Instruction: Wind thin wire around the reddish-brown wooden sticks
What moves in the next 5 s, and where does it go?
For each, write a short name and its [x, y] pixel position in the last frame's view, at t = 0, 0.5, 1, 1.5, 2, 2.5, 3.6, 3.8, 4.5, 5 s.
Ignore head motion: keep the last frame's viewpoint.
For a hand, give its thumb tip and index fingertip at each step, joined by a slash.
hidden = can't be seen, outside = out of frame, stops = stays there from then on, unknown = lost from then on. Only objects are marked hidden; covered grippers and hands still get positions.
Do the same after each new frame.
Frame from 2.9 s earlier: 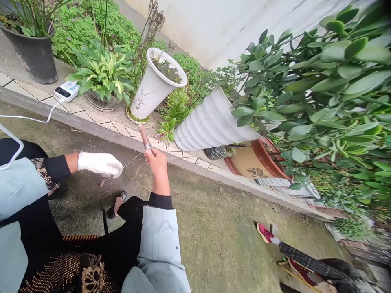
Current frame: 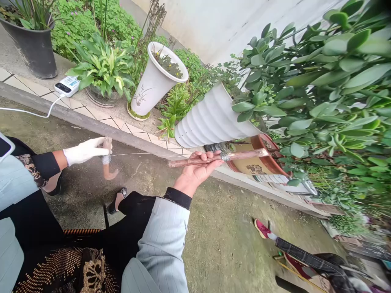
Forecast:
straight reddish-brown wooden sticks: [218, 159] [130, 142] [141, 152] [150, 146] [126, 177] [146, 150] [124, 178] [141, 156] [126, 169] [139, 165]
curved wooden stick with wire coil: [107, 164] [98, 169] stops
thin silver wire: [139, 154] [133, 152] [128, 151] [133, 145] [120, 162] [131, 153] [118, 169] [127, 150] [118, 162] [124, 158]
left hand: [110, 153]/[112, 149] [117, 148]/[123, 147] [119, 158]/[116, 161] [123, 157]/[120, 162] [119, 144]/[117, 149] [119, 163]/[113, 167] [117, 162]/[111, 164] [121, 155]/[116, 160] [119, 157]/[114, 159] [118, 164]/[112, 167]
right hand: [225, 157]/[217, 150] [133, 142]/[126, 139] [135, 151]/[135, 153] [148, 143]/[144, 146] [124, 182]/[120, 182] [141, 146]/[139, 150] [122, 181]/[125, 183] [135, 157]/[130, 159] [122, 172]/[124, 175] [131, 164]/[133, 167]

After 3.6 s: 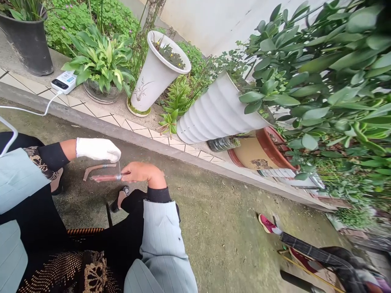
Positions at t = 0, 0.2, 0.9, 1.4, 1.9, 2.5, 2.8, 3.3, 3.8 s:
straight reddish-brown wooden sticks: [126, 177] [143, 153] [128, 167] [141, 162] [147, 147] [142, 152] [148, 146] [133, 170] [139, 166]
curved wooden stick with wire coil: [99, 167] [99, 167] [99, 167] [99, 167] [99, 167] [92, 170] [95, 171] [103, 167] [96, 175]
thin silver wire: [119, 168] [129, 147] [119, 160] [126, 156] [132, 152] [128, 147] [133, 153] [123, 155] [125, 160]
left hand: [118, 160]/[112, 162] [122, 153]/[118, 158] [120, 154]/[116, 157] [120, 163]/[113, 166] [123, 164]/[120, 168] [121, 155]/[119, 160] [120, 168]/[117, 174] [118, 148]/[116, 151] [118, 156]/[113, 160]
right hand: [124, 179]/[127, 182] [136, 155]/[132, 157] [124, 170]/[125, 173] [133, 162]/[135, 165] [143, 144]/[140, 150] [136, 152]/[134, 157] [144, 144]/[143, 147] [129, 172]/[127, 173] [131, 166]/[134, 170]

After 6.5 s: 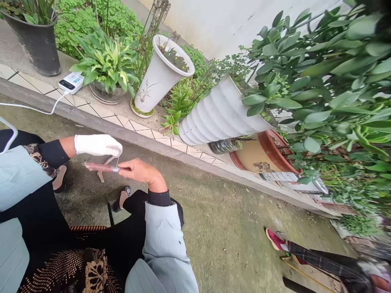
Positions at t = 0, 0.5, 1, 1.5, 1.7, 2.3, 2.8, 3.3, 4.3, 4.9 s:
straight reddish-brown wooden sticks: [123, 171] [139, 146] [130, 171] [133, 166] [122, 184] [124, 178] [136, 157] [137, 179] [133, 155] [120, 187]
curved wooden stick with wire coil: [101, 173] [101, 173] [101, 173] [92, 179] [82, 171] [76, 186] stops
thin silver wire: [117, 162] [124, 151] [121, 155] [117, 158] [111, 166] [114, 170] [124, 158] [121, 175] [124, 153] [112, 177]
left hand: [119, 155]/[113, 158] [114, 165]/[110, 170] [117, 162]/[113, 164] [108, 160]/[106, 163] [107, 152]/[106, 154] [112, 165]/[106, 167] [117, 168]/[112, 171] [112, 169]/[113, 176] [120, 157]/[118, 162] [113, 168]/[109, 170]
right hand: [119, 174]/[121, 178] [134, 146]/[134, 144] [125, 176]/[126, 178] [126, 166]/[128, 170] [120, 186]/[119, 186] [120, 180]/[123, 184] [130, 157]/[129, 161] [130, 179]/[134, 183] [127, 154]/[127, 158] [114, 192]/[115, 192]

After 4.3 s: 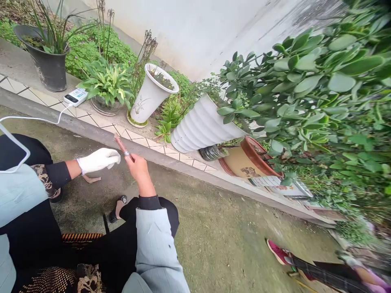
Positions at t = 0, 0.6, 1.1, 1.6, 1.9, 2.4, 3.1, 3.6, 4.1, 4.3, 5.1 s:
straight reddish-brown wooden sticks: [131, 159] [119, 187] [124, 173] [114, 195] [115, 195] [122, 176] [123, 176] [115, 201] [118, 192] [118, 192] [120, 186]
thin silver wire: [123, 156] [111, 178] [116, 171] [107, 182] [107, 181] [115, 179] [114, 182] [107, 186] [111, 186] stops
left hand: [119, 159]/[117, 165] [112, 170]/[109, 173] [108, 174]/[106, 177] [106, 173]/[106, 174] [106, 169]/[106, 172] [111, 187]/[108, 191] [105, 191]/[103, 195] [108, 169]/[108, 174] [112, 175]/[112, 180] [113, 190]/[112, 194] [105, 178]/[104, 183]
right hand: [126, 157]/[126, 162] [114, 191]/[114, 192] [119, 172]/[121, 177] [109, 200]/[114, 201] [110, 199]/[111, 200] [118, 176]/[120, 181] [118, 175]/[119, 180] [110, 205]/[118, 207] [113, 195]/[118, 197] [112, 196]/[118, 198] [112, 180]/[115, 193]

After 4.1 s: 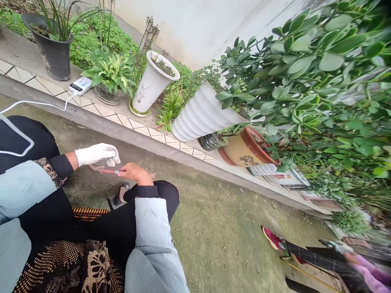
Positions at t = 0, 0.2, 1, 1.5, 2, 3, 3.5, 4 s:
straight reddish-brown wooden sticks: [123, 173] [123, 174] [125, 168] [121, 169] [116, 171] [119, 161] [127, 164] [129, 147]
thin silver wire: [117, 167] [117, 166] [117, 164] [114, 160] [114, 156] [114, 156] [119, 157] [123, 148]
left hand: [118, 155]/[118, 161] [119, 167]/[118, 171] [112, 154]/[111, 160] [115, 147]/[114, 152] [122, 142]/[119, 147] [117, 144]/[114, 148] [114, 153]/[110, 155] unknown
right hand: [118, 176]/[122, 178] [117, 177]/[122, 179] [117, 162]/[120, 174] [113, 165]/[119, 175] [108, 165]/[115, 176] [118, 155]/[118, 166] [120, 160]/[121, 165] [125, 144]/[124, 146]

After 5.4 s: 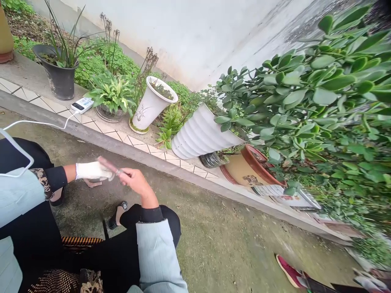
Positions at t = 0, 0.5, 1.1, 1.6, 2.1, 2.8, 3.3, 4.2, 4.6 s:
straight reddish-brown wooden sticks: [123, 177] [126, 187] [136, 174] [119, 182] [131, 181] [133, 179] [127, 174] [133, 175] [116, 189]
thin silver wire: [116, 174] [116, 180] [124, 175] [113, 177] [118, 177] [121, 176] [119, 173] [122, 174] [111, 184]
right hand: [120, 174]/[118, 178] [116, 187]/[121, 193] [128, 169]/[129, 175] [116, 182]/[116, 185] [120, 181]/[124, 185] [124, 176]/[126, 181] [121, 171]/[121, 176] [125, 170]/[127, 176] [114, 189]/[116, 191]

